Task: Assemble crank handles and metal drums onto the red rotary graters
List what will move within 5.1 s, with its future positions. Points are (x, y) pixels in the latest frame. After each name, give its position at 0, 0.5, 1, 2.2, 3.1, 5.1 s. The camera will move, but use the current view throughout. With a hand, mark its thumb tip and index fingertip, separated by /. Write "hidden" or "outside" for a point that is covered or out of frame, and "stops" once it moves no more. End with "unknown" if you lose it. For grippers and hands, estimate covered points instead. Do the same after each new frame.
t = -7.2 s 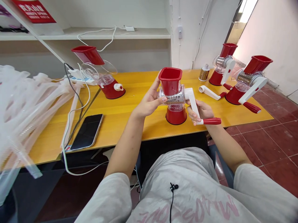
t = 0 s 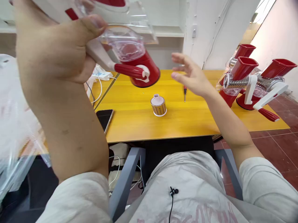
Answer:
red rotary grater: hidden (195, 81) (186, 95) stops
white crank handle with red grip: hidden (172, 77) (130, 77) (211, 127) (212, 100) hidden
metal grating drum with white cap: (159, 106) (159, 106) (159, 106) (159, 106) (156, 104) (178, 97)
right hand: (168, 75)/(167, 55) (197, 111)/(182, 73) (175, 107)/(197, 83) (222, 137)/(202, 112) (205, 108)/(206, 98) unknown

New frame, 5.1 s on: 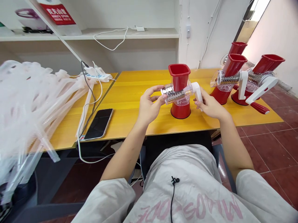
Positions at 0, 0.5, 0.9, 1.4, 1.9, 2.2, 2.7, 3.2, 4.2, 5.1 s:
red rotary grater: (180, 92) (180, 92) (180, 92) (180, 93) (179, 92) (178, 93) (172, 95) stops
white crank handle with red grip: hidden (198, 97) (198, 99) (199, 98) (201, 91) (199, 91) (204, 99) (201, 103) (195, 107) (196, 111)
metal grating drum with white cap: (173, 94) (172, 94) (173, 94) (174, 94) (179, 93) (178, 94) (172, 95) stops
left hand: (167, 94)/(163, 87) (166, 92)/(163, 86) (166, 93)/(159, 88) (169, 104)/(163, 84) (170, 97)/(163, 75) (181, 100)/(165, 72) (167, 101)/(152, 68) (164, 100)/(151, 70) (164, 100)/(154, 69) (170, 104)/(166, 85)

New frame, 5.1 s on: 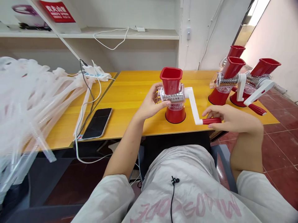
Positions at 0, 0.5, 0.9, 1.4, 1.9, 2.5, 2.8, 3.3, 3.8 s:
white crank handle with red grip: (196, 111) (193, 69) (187, 95) (191, 105) (189, 102) (188, 99) (188, 98) stops
left hand: (171, 104)/(166, 86) (170, 106)/(166, 88) (166, 109)/(162, 88) (166, 107)/(162, 87) stops
right hand: (207, 127)/(204, 119) (201, 56)/(199, 54) (196, 100)/(191, 96) (195, 119)/(192, 112) (197, 110)/(190, 105) (184, 106)/(186, 85) (185, 104)/(185, 86) (186, 104)/(186, 86) (185, 105)/(187, 85)

